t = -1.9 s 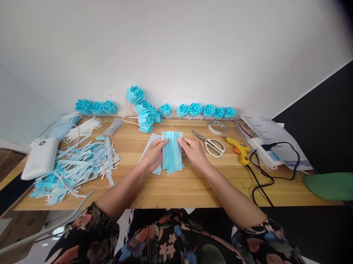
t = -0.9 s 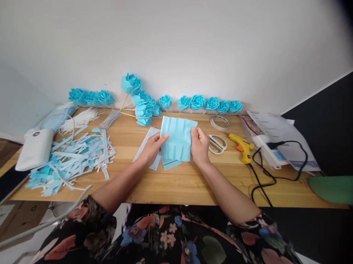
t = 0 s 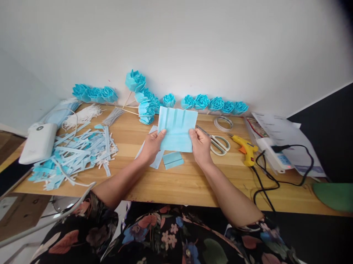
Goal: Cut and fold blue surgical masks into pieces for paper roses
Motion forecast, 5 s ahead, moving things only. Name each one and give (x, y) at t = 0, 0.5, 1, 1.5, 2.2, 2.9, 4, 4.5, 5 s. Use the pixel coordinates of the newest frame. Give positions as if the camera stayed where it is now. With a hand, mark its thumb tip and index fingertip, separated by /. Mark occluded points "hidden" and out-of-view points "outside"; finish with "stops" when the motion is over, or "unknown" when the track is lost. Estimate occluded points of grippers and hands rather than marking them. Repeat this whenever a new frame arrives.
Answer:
blue and white pleated mask sheet: (177, 130) (176, 130) (177, 139) (174, 135) (172, 135) (173, 158) (180, 149) (183, 143) (184, 143)
left hand: (167, 130)/(167, 139) (168, 131)/(169, 130) (160, 128)/(164, 132) (169, 132)/(165, 119) (165, 130)/(157, 112) (176, 146)/(175, 123) (179, 149)/(176, 149) (176, 142)/(168, 148) (178, 142)/(170, 149)
right hand: (191, 129)/(193, 140) (190, 129)/(193, 140) (191, 133)/(187, 134) (186, 132)/(187, 122) (182, 137)/(182, 125) (174, 148)/(175, 151) (184, 136)/(183, 131) (192, 129)/(194, 134) (193, 128)/(196, 134)

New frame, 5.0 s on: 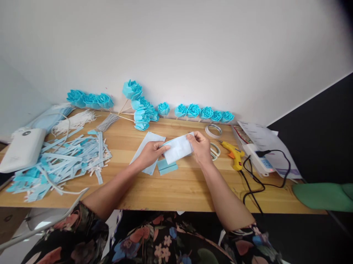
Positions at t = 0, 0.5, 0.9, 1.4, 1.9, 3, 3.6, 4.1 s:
blue and white pleated mask sheet: (178, 148) (179, 145) (180, 144) (177, 146) (170, 154) (169, 153) (174, 152) (176, 149)
left hand: (173, 147)/(165, 154) (174, 150)/(169, 154) (170, 145)/(164, 155) (166, 142)/(165, 140) (173, 147)/(169, 151) (170, 143)/(165, 150) (174, 149)/(167, 156) (173, 149)/(166, 155)
right hand: (187, 134)/(189, 139) (190, 132)/(192, 139) (192, 132)/(194, 140) (186, 136)/(189, 142) (176, 146)/(174, 145) (182, 139)/(175, 138) (179, 141)/(177, 135) (184, 137)/(183, 140)

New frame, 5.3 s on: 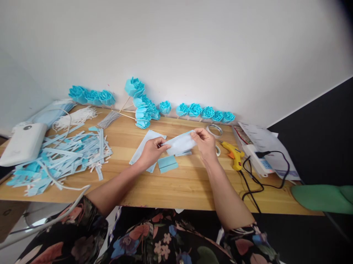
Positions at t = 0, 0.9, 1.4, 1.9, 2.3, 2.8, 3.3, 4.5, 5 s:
blue and white pleated mask sheet: (180, 144) (180, 142) (182, 143) (183, 143) (181, 146) (184, 129) (176, 129) (178, 139) (169, 133)
left hand: (171, 146)/(166, 148) (169, 145)/(161, 151) (172, 147)/(164, 152) (173, 150)/(166, 152) (179, 142)/(180, 133) (185, 127)/(183, 128) (174, 118)/(174, 122) (184, 131)/(180, 135) (173, 123)/(169, 127)
right hand: (190, 133)/(192, 134) (189, 133)/(188, 133) (193, 130)/(191, 132) (195, 130)/(192, 131) (185, 137)/(180, 138) (184, 136)/(186, 123) (174, 146)/(173, 138) (188, 132)/(185, 140) (172, 147)/(173, 154)

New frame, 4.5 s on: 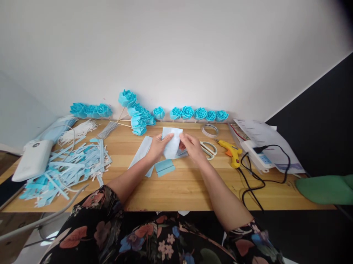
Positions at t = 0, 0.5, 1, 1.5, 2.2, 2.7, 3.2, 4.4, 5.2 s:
blue and white pleated mask sheet: (172, 142) (163, 137) (163, 136) (167, 139) (177, 133) (173, 136) (175, 135) (175, 143) (167, 146)
left hand: (175, 135)/(174, 138) (165, 128)/(163, 132) (163, 128)/(164, 130) (169, 131)/(168, 136) (173, 133)/(176, 130) (173, 134)/(175, 133) (163, 128)/(165, 128) (170, 142)/(173, 138) (153, 140)/(156, 140)
right hand: (180, 135)/(179, 142) (166, 151)/(169, 157) (168, 144)/(173, 151) (174, 139)/(171, 136) (177, 137)/(175, 139) (180, 137)/(178, 140) unknown

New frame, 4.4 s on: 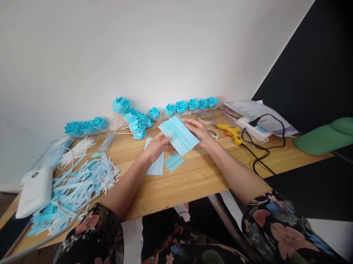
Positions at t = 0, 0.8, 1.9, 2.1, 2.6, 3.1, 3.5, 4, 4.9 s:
blue and white pleated mask sheet: (178, 135) (171, 140) (163, 141) (165, 150) (171, 144) (171, 154) (173, 148) (175, 140) (173, 132)
left hand: (173, 135)/(174, 132) (156, 137)/(159, 137) (154, 134)/(148, 125) (161, 138)/(156, 126) (168, 141)/(167, 135) (172, 146)/(167, 152) (173, 147)/(168, 151) (172, 146)/(168, 151) (164, 137)/(161, 140)
right hand: (184, 125)/(182, 120) (182, 130)/(182, 129) (174, 141)/(167, 131) (173, 144)/(164, 138) (172, 134)/(176, 137) (172, 141)/(167, 135) (173, 137)/(174, 138) (179, 127)/(182, 130) (184, 122)/(185, 127)

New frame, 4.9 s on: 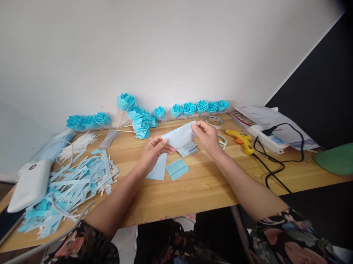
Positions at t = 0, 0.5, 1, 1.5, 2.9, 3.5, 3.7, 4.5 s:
left hand: (169, 140)/(166, 142) (170, 139)/(165, 144) (166, 136)/(163, 143) (169, 138)/(164, 144) (169, 140)/(167, 142) (161, 136)/(164, 139) (170, 142)/(168, 140) (167, 138)/(163, 139)

